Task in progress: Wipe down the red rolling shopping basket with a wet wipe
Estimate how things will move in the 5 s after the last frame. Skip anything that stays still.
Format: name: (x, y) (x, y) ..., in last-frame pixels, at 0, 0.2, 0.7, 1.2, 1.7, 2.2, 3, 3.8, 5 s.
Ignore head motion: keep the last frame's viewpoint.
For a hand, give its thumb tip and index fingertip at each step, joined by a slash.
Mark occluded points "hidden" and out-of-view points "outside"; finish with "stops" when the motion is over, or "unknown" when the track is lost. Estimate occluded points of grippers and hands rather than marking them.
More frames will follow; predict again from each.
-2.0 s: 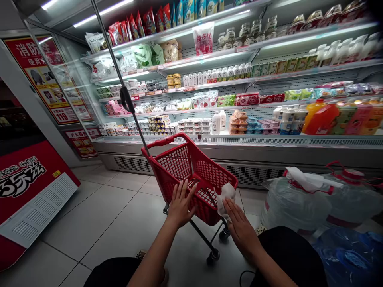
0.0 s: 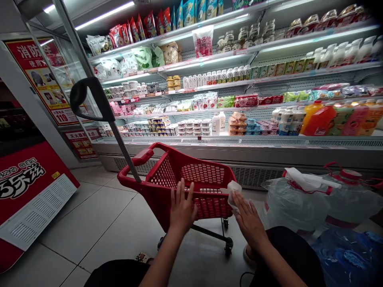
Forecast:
white wet wipe: (234, 193) (228, 190) (218, 188) (190, 190) (188, 189) (221, 185) (222, 187) (226, 187) (219, 186)
left hand: (197, 205)/(195, 185) (194, 203)/(193, 186) (185, 203)/(188, 185) (183, 202)/(185, 182) (183, 201)/(185, 181) (182, 205)/(187, 183) (180, 204)/(185, 183) (178, 203)/(184, 183) (194, 205)/(187, 189)
right hand: (237, 212)/(232, 194) (229, 205)/(225, 189) (222, 202)/(215, 186) (193, 205)/(184, 189) (194, 205)/(185, 187) (226, 195)/(218, 183) (228, 192)/(220, 182) (233, 193)/(224, 183) (226, 192)/(217, 183)

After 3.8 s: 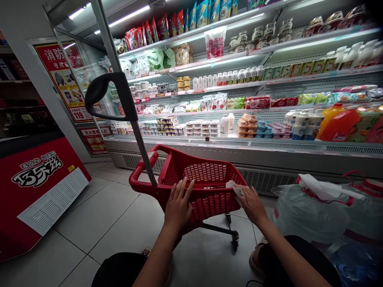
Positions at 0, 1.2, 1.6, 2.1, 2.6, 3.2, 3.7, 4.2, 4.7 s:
white wet wipe: (235, 189) (227, 188) (224, 209) (208, 216) (221, 208) (206, 208) (204, 199) (210, 209) (212, 213)
left hand: (187, 201)/(193, 181) (202, 204)/(195, 188) (201, 202)/(190, 184) (204, 208)/(193, 189) (191, 206)/(182, 188) (201, 217)/(190, 195) (202, 221)/(199, 200) (203, 218)/(202, 199) (199, 219)/(213, 214)
right hand: (242, 195)/(233, 185) (234, 194)/(226, 185) (230, 220)/(219, 205) (220, 231)/(206, 214) (228, 217)/(217, 202) (224, 218)/(204, 205) (219, 212)/(204, 199) (216, 208)/(205, 201) (218, 204)/(211, 194)

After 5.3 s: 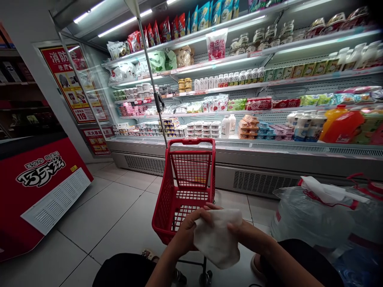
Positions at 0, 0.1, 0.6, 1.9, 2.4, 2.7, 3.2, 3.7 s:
red rolling shopping basket: (186, 193) (186, 193) (186, 194) (187, 192) (192, 190) (196, 188) (197, 190) (201, 193)
white wet wipe: (218, 235) (217, 232) (205, 217) (208, 201) (210, 202) (210, 204) (230, 175) (216, 186)
left hand: (209, 222)/(209, 229) (206, 218)/(209, 222) (189, 220)/(190, 208) (180, 218)/(189, 199) (178, 209)/(175, 191) (199, 218)/(191, 196) (187, 223)/(195, 208) (185, 226)/(193, 211)
right hand: (228, 225)/(210, 209) (223, 217)/(211, 215) (208, 239)/(195, 225) (204, 208)/(200, 211) (208, 202)/(199, 194) (208, 205)/(201, 195) (232, 172)/(226, 165) (215, 196)/(208, 185)

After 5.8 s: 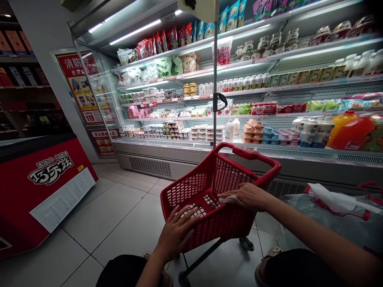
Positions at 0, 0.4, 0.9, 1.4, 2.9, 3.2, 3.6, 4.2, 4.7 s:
red rolling shopping basket: (215, 198) (218, 198) (221, 197) (223, 196) (220, 192) (214, 191) (210, 188) (213, 188) (212, 186)
white wet wipe: hidden (211, 204) (253, 181) (271, 174) (234, 189) (206, 209) (220, 193) (225, 200) (222, 212)
left hand: (190, 228)/(201, 216) (191, 228)/(201, 216) (196, 225)/(204, 211) (194, 219)/(201, 206) (198, 216)/(199, 199) (199, 219)/(193, 199) (191, 221)/(190, 201) (200, 219)/(199, 198) (206, 213)/(208, 197)

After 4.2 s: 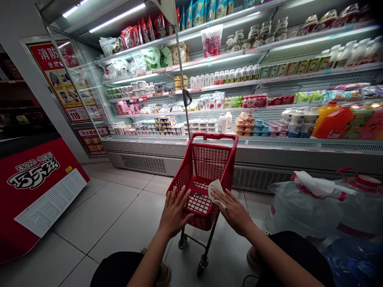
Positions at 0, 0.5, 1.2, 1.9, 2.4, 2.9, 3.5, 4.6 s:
red rolling shopping basket: (205, 182) (204, 180) (203, 178) (197, 180) (195, 180) (195, 181) (198, 184) (203, 185)
white wet wipe: (216, 193) (213, 205) (228, 202) (240, 193) (224, 210) (231, 197) (238, 192) (202, 183)
left hand: (192, 213)/(190, 193) (198, 207)/(199, 191) (201, 215)/(205, 195) (204, 216)/(209, 198) (206, 215)/(209, 197) (207, 208)/(211, 187) (188, 198)/(192, 179) (185, 195)/(189, 176)
right hand: (217, 206)/(211, 192) (213, 221)/(207, 204) (226, 218)/(222, 200) (240, 208)/(236, 192) (226, 228)/(218, 209) (227, 211)/(225, 194) (232, 205)/(231, 188) (202, 195)/(197, 179)

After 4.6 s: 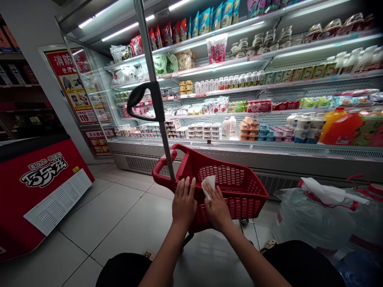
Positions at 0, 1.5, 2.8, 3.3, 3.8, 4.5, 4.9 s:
red rolling shopping basket: (209, 188) (210, 192) (192, 189) (191, 189) (194, 186) (191, 186) (191, 184)
white wet wipe: (208, 186) (256, 200) (222, 196) (229, 195) (248, 200) (228, 204) (213, 211)
left hand: (191, 197)/(195, 179) (193, 204)/(200, 186) (192, 206)/(197, 188) (192, 205)/(197, 189) (194, 201)/(198, 186) (200, 213)/(198, 194) (196, 211)/(200, 193)
right hand: (208, 198)/(204, 182) (253, 214)/(249, 196) (224, 209)/(217, 195) (232, 208)/(224, 194) (252, 209)/(243, 200) (238, 221)/(225, 206) (222, 230)/(210, 211)

